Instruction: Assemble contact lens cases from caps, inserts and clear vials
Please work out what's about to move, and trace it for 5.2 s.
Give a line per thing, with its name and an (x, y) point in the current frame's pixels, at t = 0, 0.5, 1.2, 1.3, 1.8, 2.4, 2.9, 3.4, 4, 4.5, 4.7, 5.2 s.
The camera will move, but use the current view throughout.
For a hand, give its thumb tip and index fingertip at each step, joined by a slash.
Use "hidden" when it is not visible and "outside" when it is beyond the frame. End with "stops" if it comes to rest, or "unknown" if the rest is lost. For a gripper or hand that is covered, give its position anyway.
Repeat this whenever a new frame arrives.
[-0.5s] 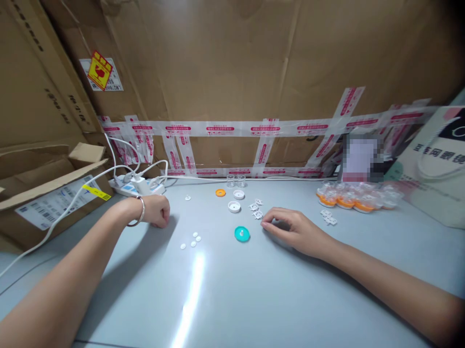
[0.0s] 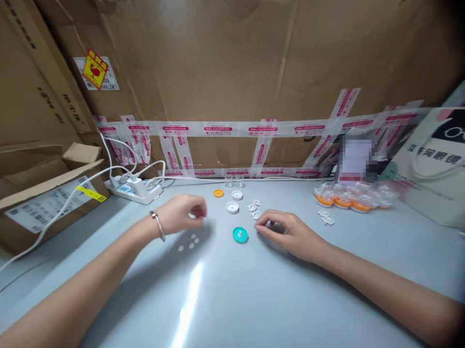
left hand: (198, 220)/(201, 221) (242, 227)/(239, 220) (236, 232)/(235, 224) (236, 232)/(235, 224) (237, 229)/(234, 220) (239, 228)/(235, 218) (237, 229)/(238, 218) (234, 224)/(236, 220) (237, 232)/(244, 231) (237, 232)/(245, 232) (237, 233)/(243, 234) (236, 237)/(242, 235)
right hand: (259, 227)/(256, 232) (246, 231)/(244, 236) (244, 232)/(244, 236) (244, 232)/(244, 236) (244, 230)/(243, 234) (244, 229)/(242, 233) (244, 228)/(245, 231) (247, 229)/(247, 223) (247, 234)/(242, 229) (246, 234)/(237, 234) (246, 235)/(238, 238) (247, 237)/(239, 238)

